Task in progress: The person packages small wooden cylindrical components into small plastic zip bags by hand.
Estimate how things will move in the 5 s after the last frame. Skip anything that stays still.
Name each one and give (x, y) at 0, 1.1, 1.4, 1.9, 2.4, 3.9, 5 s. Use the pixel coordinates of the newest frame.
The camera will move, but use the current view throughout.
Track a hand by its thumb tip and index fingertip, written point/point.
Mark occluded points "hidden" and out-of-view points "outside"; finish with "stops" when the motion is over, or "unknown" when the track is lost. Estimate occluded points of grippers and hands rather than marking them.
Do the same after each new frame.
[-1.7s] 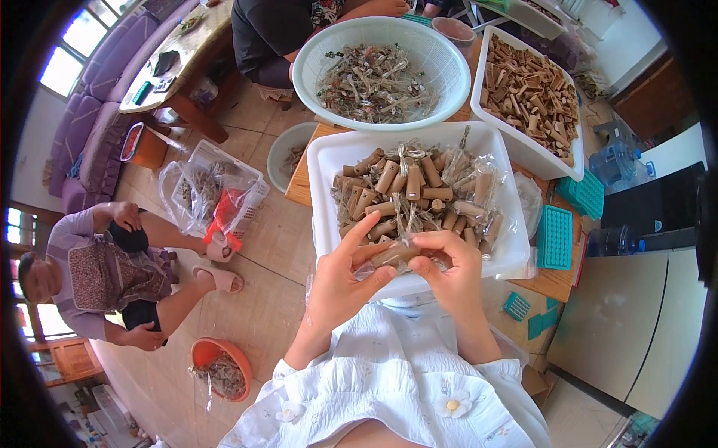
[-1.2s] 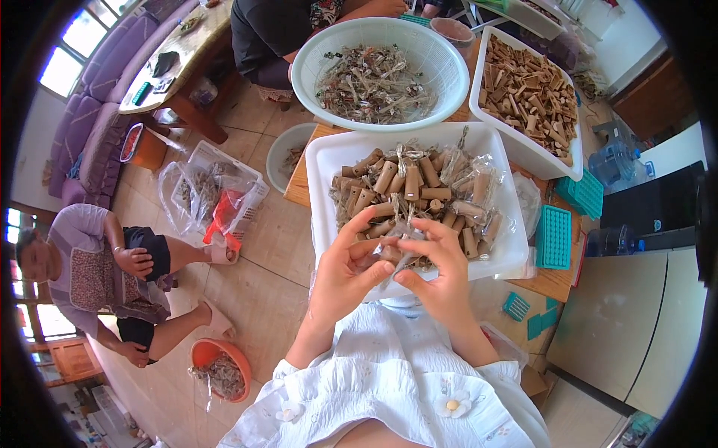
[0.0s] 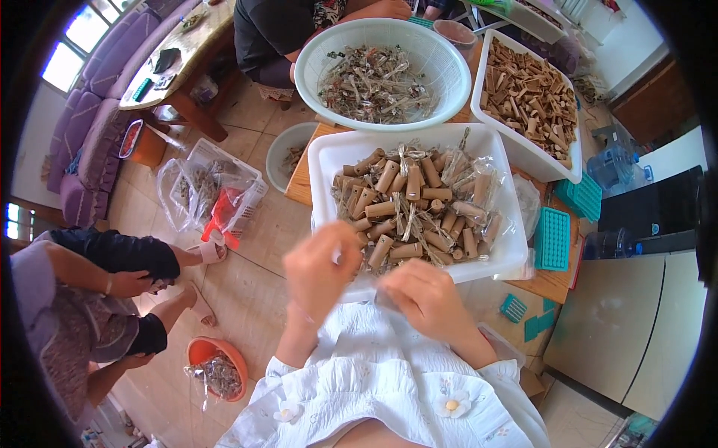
wooden cylinder with twine: hidden (417, 296) (407, 300) (411, 297) (427, 285) (478, 236) (478, 236)
small clear zip bag: (376, 287) (420, 294) (409, 294) (417, 290) (434, 279) (490, 228) (490, 228)
small clear zip bag: hidden hidden hidden hidden hidden (526, 263) (378, 280)
left hand: (346, 244)/(347, 238) (299, 249)/(310, 248) (395, 291)/(381, 280) (390, 272)/(388, 267) (386, 280)/(371, 274) (344, 284)/(370, 271) (380, 297)/(389, 289)
right hand: (392, 286)/(390, 277) (435, 273)/(420, 272) (430, 270)/(408, 274) (436, 262)/(416, 254) (423, 260)/(452, 267) (528, 288)/(536, 265) (445, 217)/(445, 204)

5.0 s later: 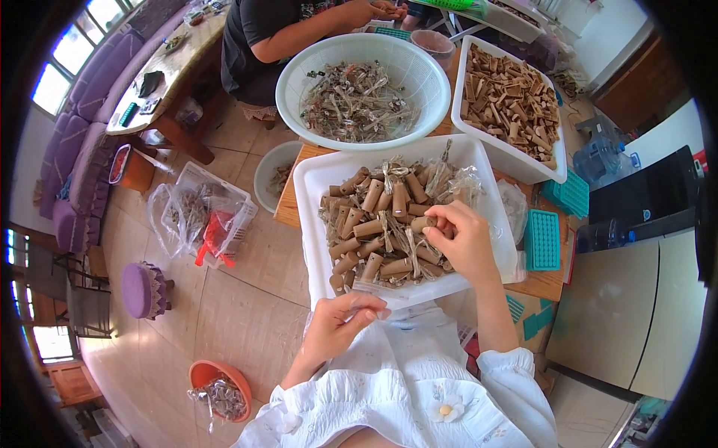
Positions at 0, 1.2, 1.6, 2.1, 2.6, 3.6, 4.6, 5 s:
wooden cylinder with twine: (423, 224) (427, 288) (414, 271) (405, 265) (420, 252) (427, 269) (473, 213) (496, 290)
small clear zip bag: (370, 298) (393, 304) (390, 300) (390, 302) (378, 289) (368, 285) (433, 250) (447, 276)
left hand: (373, 314)/(382, 306) (392, 312)/(400, 303) (391, 310)/(400, 303) (395, 305)/(401, 294) (379, 290)/(373, 283) (360, 292)/(357, 290) (404, 272)/(410, 263) (427, 285)/(424, 281)
right hand: (432, 231)/(430, 218) (404, 297)/(412, 276) (397, 281)/(401, 252) (401, 270)/(405, 231) (419, 269)/(423, 229) (430, 279)/(430, 258) (487, 207)/(490, 186) (517, 305)/(518, 270)

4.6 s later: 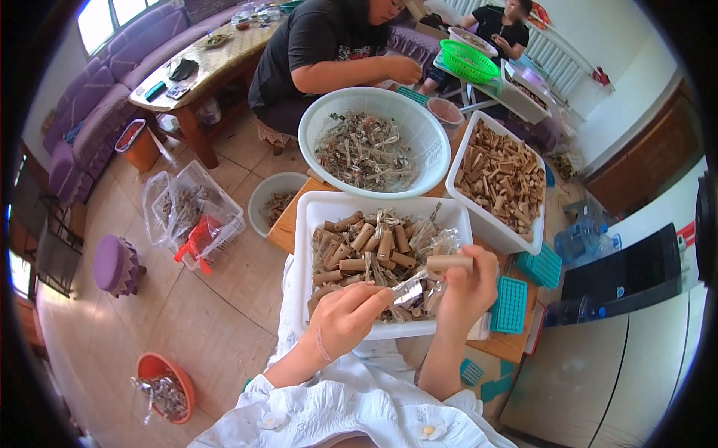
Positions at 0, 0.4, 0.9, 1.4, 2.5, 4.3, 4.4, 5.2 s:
wooden cylinder with twine: (449, 263) (466, 329) (435, 355) (408, 353) (398, 338) (368, 357) (367, 359) (393, 355)
small clear zip bag: (408, 290) (420, 316) (406, 355) (386, 363) (355, 347) (376, 357) (375, 357) (396, 347)
left hand: (379, 306)/(387, 297) (397, 322)/(395, 319) (381, 357)/(382, 353) (369, 357)/(370, 353) (357, 361)/(347, 337) (370, 374)/(367, 343) (370, 374)/(367, 342) (384, 372)/(369, 335)
right hand: (461, 259)/(467, 243) (476, 346)/(481, 317) (438, 379)/(443, 339) (404, 361)/(401, 338) (376, 348)/(396, 329) (375, 386)/(387, 364) (375, 385)/(387, 363) (391, 341)/(380, 327)

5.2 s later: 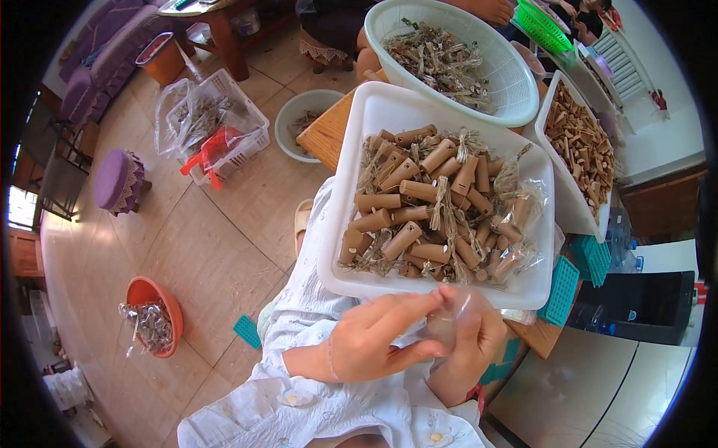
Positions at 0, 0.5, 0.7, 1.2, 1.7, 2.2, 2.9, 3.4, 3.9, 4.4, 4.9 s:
wooden cylinder with twine: (444, 327) (436, 331) (433, 332) (424, 336) (414, 351) (437, 374) (537, 162) stops
small clear zip bag: (451, 317) (428, 325) (412, 333) (428, 337) (415, 352) (436, 372) (534, 162) stops
small clear zip bag: hidden hidden hidden hidden hidden hidden hidden (525, 302) (522, 350) (447, 324) (421, 320)
left hand: (444, 355)/(438, 298) (407, 324)/(418, 307) (402, 323)/(408, 312) (383, 334)/(392, 340) (404, 348)/(391, 344) (420, 360)/(402, 354) (380, 336)/(369, 332) (361, 331)/(342, 321) (393, 345)/(388, 325) (432, 379)/(420, 314) (416, 372)/(407, 334)
right hand: (475, 315)/(451, 288) (415, 330)/(420, 315) (412, 341)/(417, 329) (451, 331)/(443, 310) (425, 355)/(419, 334) (470, 373)/(460, 370) (559, 296)/(579, 283) (499, 318)/(511, 305) (527, 363)/(545, 356) (431, 355)/(432, 354) (413, 351)/(406, 357)

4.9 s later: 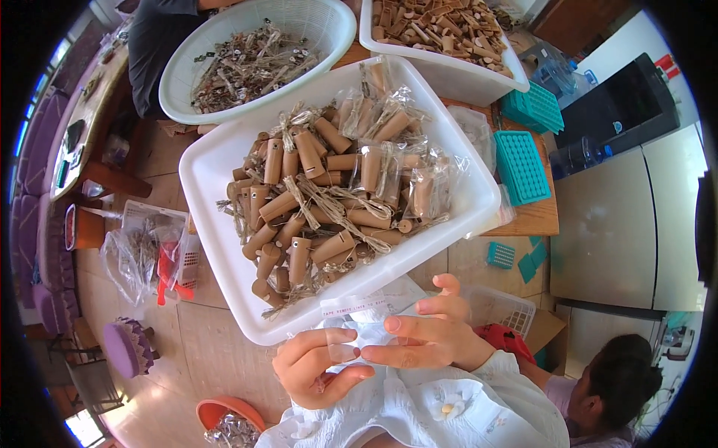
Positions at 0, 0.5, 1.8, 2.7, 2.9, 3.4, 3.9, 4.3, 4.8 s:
small clear zip bag: (357, 323) (323, 362) (309, 351) (299, 335) (305, 336) (303, 353) (301, 350) (297, 381) (329, 391)
wooden cylinder with twine: hidden hidden (339, 237) (342, 281) (345, 273) (336, 244) (332, 236) (344, 239) (337, 243)
wooden cylinder with twine: hidden hidden (294, 276) (306, 299) (314, 291) (307, 305) (306, 304) (320, 318) (324, 316)
left hand: (385, 370)/(349, 345) (365, 356)/(353, 348) (338, 349)/(333, 333) (309, 329)/(318, 322) (315, 329)/(325, 325) (307, 334)/(316, 332) (305, 333)/(313, 329) (315, 349)/(322, 343) (345, 346)/(338, 345)
right hand: (380, 346)/(366, 362) (337, 188)/(351, 164) (336, 253)/(320, 239) (352, 318)/(365, 285) (347, 323)/(348, 301) (361, 280)/(353, 266) (361, 293)/(334, 264) (354, 296)/(328, 252) (357, 305)/(327, 263)

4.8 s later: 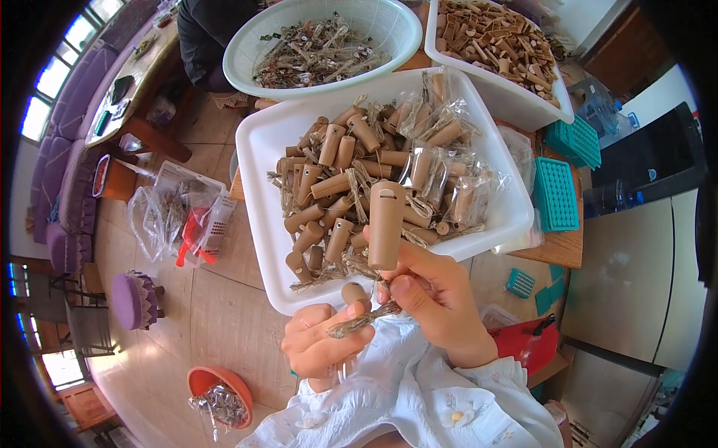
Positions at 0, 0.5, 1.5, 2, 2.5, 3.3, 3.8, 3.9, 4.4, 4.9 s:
small clear zip bag: (342, 370) (341, 378) (325, 363) (355, 365) (369, 368) (378, 365) (404, 361) (410, 351) (356, 353) (386, 327)
wooden cylinder with twine: (385, 226) (396, 233) (398, 233) (398, 229) (424, 237) (418, 242) (422, 239) (437, 228) (443, 242) (416, 251)
wooden cylinder with twine: (355, 296) (357, 300) (365, 296) (371, 297) (377, 294) (381, 292) (402, 297) (401, 293) (387, 327) (401, 312)
left hand: (367, 329)/(363, 325) (368, 330)/(361, 328) (365, 346)/(363, 324) (386, 334)/(383, 324) (376, 340)/(378, 335) (384, 342)/(381, 337) (399, 333)/(407, 321) (404, 333)/(416, 315) (377, 355)/(395, 345) (384, 331)/(403, 319)
right hand: (394, 285)/(370, 245) (396, 277)/(375, 236) (409, 277)/(384, 232) (420, 271)/(383, 236) (434, 260)/(397, 227) (416, 270)/(386, 222) (426, 252)/(396, 222) (438, 242)/(407, 213) (421, 238)/(410, 197) (392, 219)/(385, 206)

